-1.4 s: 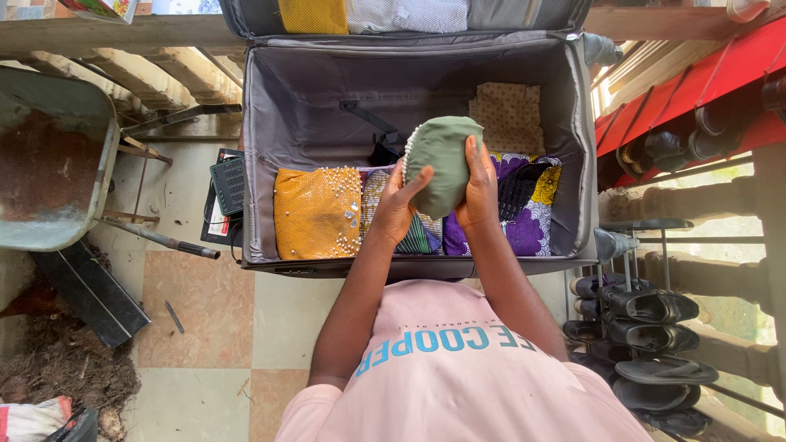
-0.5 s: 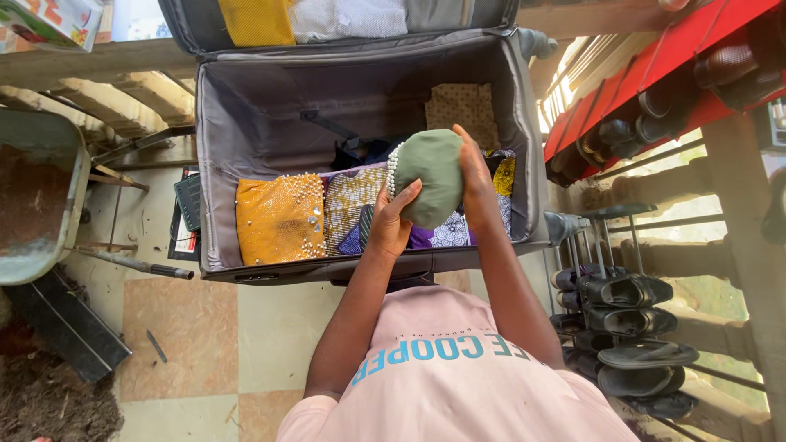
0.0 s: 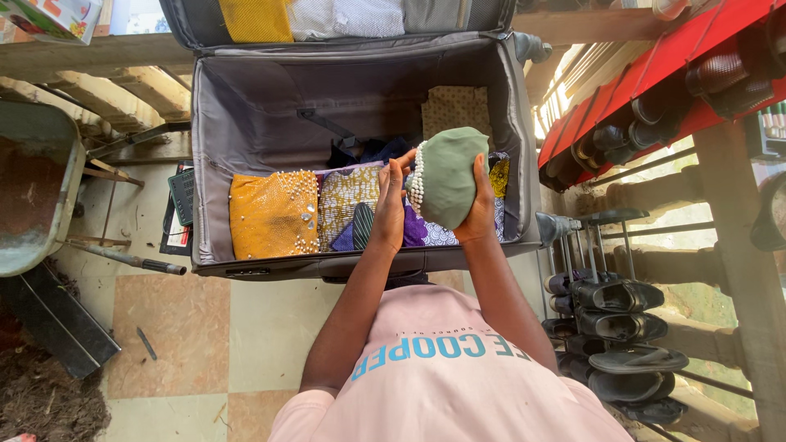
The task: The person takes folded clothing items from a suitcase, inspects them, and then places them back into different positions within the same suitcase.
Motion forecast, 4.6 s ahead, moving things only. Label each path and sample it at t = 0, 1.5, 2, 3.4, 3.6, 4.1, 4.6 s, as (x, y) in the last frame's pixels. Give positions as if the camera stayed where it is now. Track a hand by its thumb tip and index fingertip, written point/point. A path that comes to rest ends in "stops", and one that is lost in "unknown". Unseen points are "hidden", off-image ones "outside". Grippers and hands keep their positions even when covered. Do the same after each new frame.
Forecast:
olive green garment with pearl trim: (450, 176) (455, 183) (425, 193) (407, 326) (422, 363) outside outside
left hand: (391, 166)/(414, 155) (425, 170)/(428, 145) (397, 166)/(413, 148) (400, 282)/(434, 281) (421, 322)/(455, 319) outside outside
right hand: (483, 159)/(450, 148) (491, 178)/(489, 150) (462, 185)/(465, 156) (445, 355)/(463, 322) (463, 406)/(482, 373) outside outside

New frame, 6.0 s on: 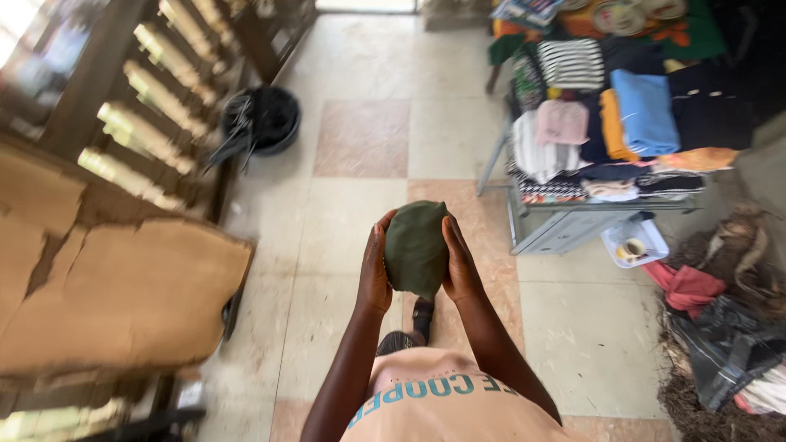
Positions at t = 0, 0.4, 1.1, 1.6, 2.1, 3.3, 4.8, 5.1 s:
olive green garment with pearl trim: (416, 247) (493, 183) (618, 154) (622, 119) (587, 91) (570, 110) (575, 105) (578, 98)
left hand: (375, 227)/(394, 212) (465, 149)/(483, 146) (616, 142)/(609, 116) (610, 106)/(591, 92) (574, 80)/(561, 69) (555, 109)/(534, 120) (559, 115)/(545, 128) (569, 105)/(546, 102)
right hand: (449, 219)/(433, 206) (532, 168)/(520, 158) (653, 135)/(647, 130) (637, 99)/(638, 87) (604, 75)/(612, 64) (571, 85)/(576, 80) (575, 111)/(586, 84) (578, 113)/(590, 82)

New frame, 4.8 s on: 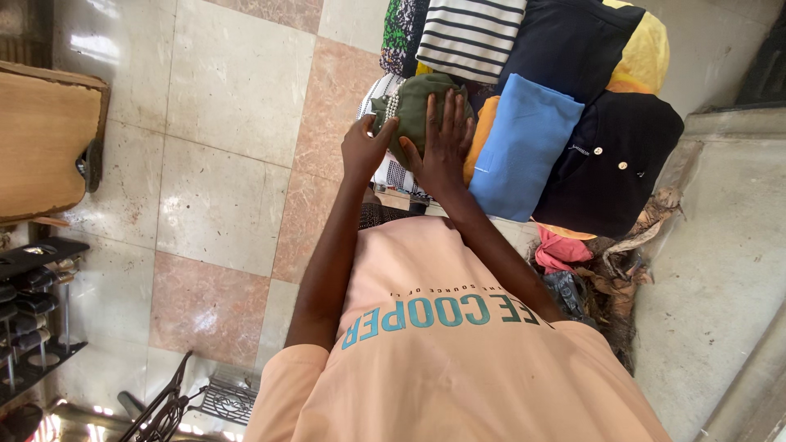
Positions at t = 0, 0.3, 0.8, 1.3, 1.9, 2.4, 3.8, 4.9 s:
olive green garment with pearl trim: (421, 113) (420, 108) (424, 110) (420, 113) (422, 110) (430, 106) (441, 112) (441, 112)
left hand: (396, 120)/(380, 125) (409, 114)/(384, 91) (406, 119)/(386, 101) (395, 112)/(388, 102) (393, 112)/(386, 92) (430, 138)/(435, 104) (272, 271)/(310, 188) (107, 346)/(141, 262)
right hand: (401, 138)/(434, 94) (397, 147)/(432, 100) (399, 157)/(431, 108) (419, 142)/(463, 107) (443, 124)/(464, 104) (419, 135)/(435, 106) (403, 196)/(341, 167) (221, 279)/(159, 260)

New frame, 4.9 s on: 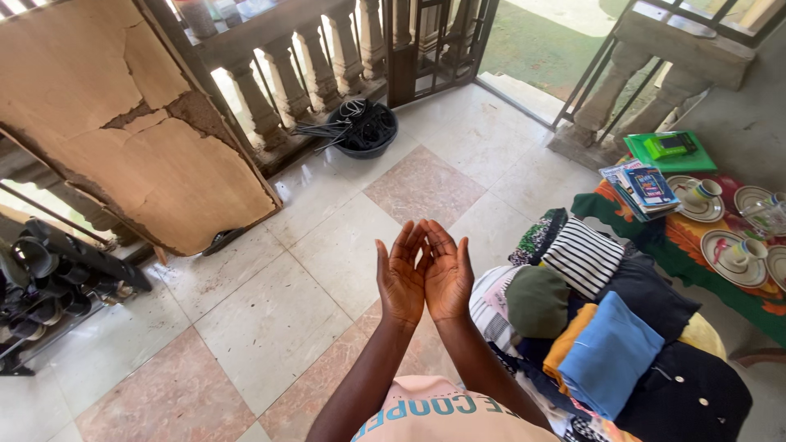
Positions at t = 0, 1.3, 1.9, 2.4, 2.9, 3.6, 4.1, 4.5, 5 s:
left hand: (376, 244)/(411, 224) (110, 315)/(144, 269) (55, 269)/(83, 232) (22, 273)/(40, 238) (9, 288)/(26, 254) outside outside outside outside
right hand: (469, 239)/(431, 222) (199, 239)/(162, 248) (134, 194)/(100, 210) (83, 187)/(50, 215) (57, 203)/(33, 232) outside outside outside outside

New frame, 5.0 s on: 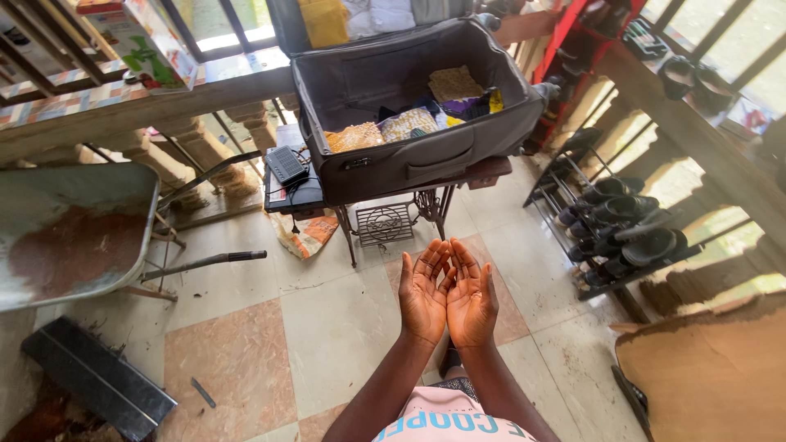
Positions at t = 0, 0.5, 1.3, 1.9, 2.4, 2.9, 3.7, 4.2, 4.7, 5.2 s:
left hand: (402, 255)/(437, 243) (421, 188)/(450, 172) (484, 142)/(506, 131) (469, 123)/(491, 113) (404, 92)/(426, 82) (367, 70)/(390, 65) (377, 83)/(390, 82) (383, 100)/(390, 107) (382, 108)/(385, 118) (374, 104)/(378, 116)
right hand: (491, 265)/(458, 245) (513, 182)/(474, 170) (569, 131)/(527, 126) (548, 111)/(511, 106) (474, 76)/(444, 74) (428, 57)/(405, 56) (416, 65)/(407, 69) (423, 88)/(422, 93) (425, 90)/(428, 96) (408, 110)/(406, 110)

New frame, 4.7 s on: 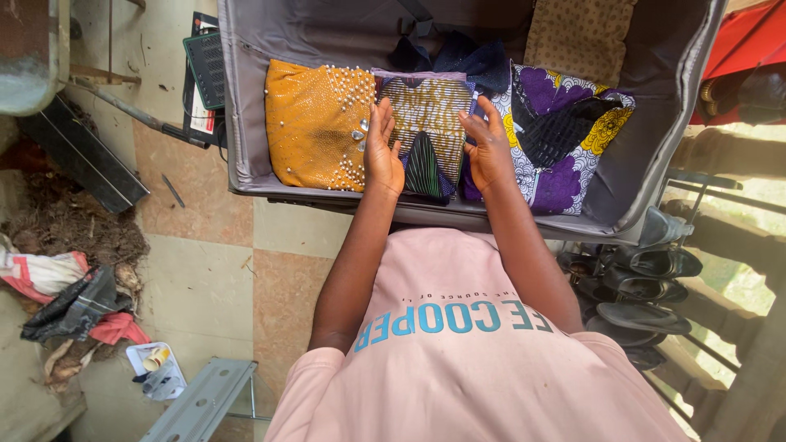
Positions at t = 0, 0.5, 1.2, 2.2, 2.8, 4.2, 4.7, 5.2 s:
folded gold, blue and green print cloth: (425, 133) (414, 132) (386, 105) (412, 100) (399, 100) (387, 82) (444, 77) (392, 85)
left hand: (370, 111)/(386, 99) (361, 93)/(378, 85) (357, 97)/(389, 93) (374, 112)/(386, 101) (366, 113)/(385, 105) (359, 121)/(376, 98) (429, 182)/(436, 108) (352, 111)/(392, 95)
right hand: (462, 117)/(477, 98) (413, 137)/(416, 126) (417, 171)/(377, 133) (449, 85)/(494, 32) (367, 98)/(373, 44) (441, 101)/(442, 86) (484, 97)/(452, 76) (368, 126)/(405, 66)

